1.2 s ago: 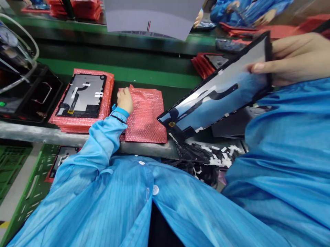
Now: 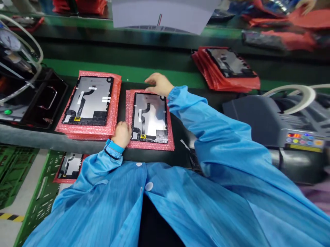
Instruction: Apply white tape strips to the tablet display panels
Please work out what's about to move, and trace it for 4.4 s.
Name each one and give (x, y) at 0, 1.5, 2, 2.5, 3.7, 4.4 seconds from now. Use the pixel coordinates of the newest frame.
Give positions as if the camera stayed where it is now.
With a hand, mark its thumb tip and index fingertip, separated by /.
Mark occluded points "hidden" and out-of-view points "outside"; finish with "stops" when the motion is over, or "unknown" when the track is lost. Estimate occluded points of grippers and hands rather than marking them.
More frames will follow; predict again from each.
white tape strip: hidden hidden hidden hidden (292, 151) (191, 126)
white tape strip: hidden hidden hidden hidden (325, 158) (211, 112)
left hand: (127, 125)/(129, 129) (148, 114)/(150, 112) (148, 116)/(149, 116) (148, 116)/(149, 116) (166, 118)/(164, 116) (192, 124)/(184, 124)
right hand: (146, 93)/(147, 86) (150, 103)/(151, 106) (151, 104)/(151, 106) (159, 101)/(167, 103) (314, 149)/(307, 159) (192, 126)/(205, 118)

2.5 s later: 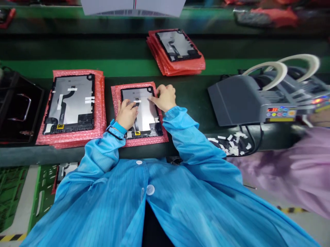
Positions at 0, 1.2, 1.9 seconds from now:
white tape strip: hidden (273, 124) (182, 115)
white tape strip: hidden (300, 126) (199, 99)
left hand: (138, 111)/(140, 111) (156, 110)/(154, 109) (182, 113)/(175, 115)
right hand: (147, 94)/(155, 95) (290, 119)/(285, 129) (182, 116)/(194, 105)

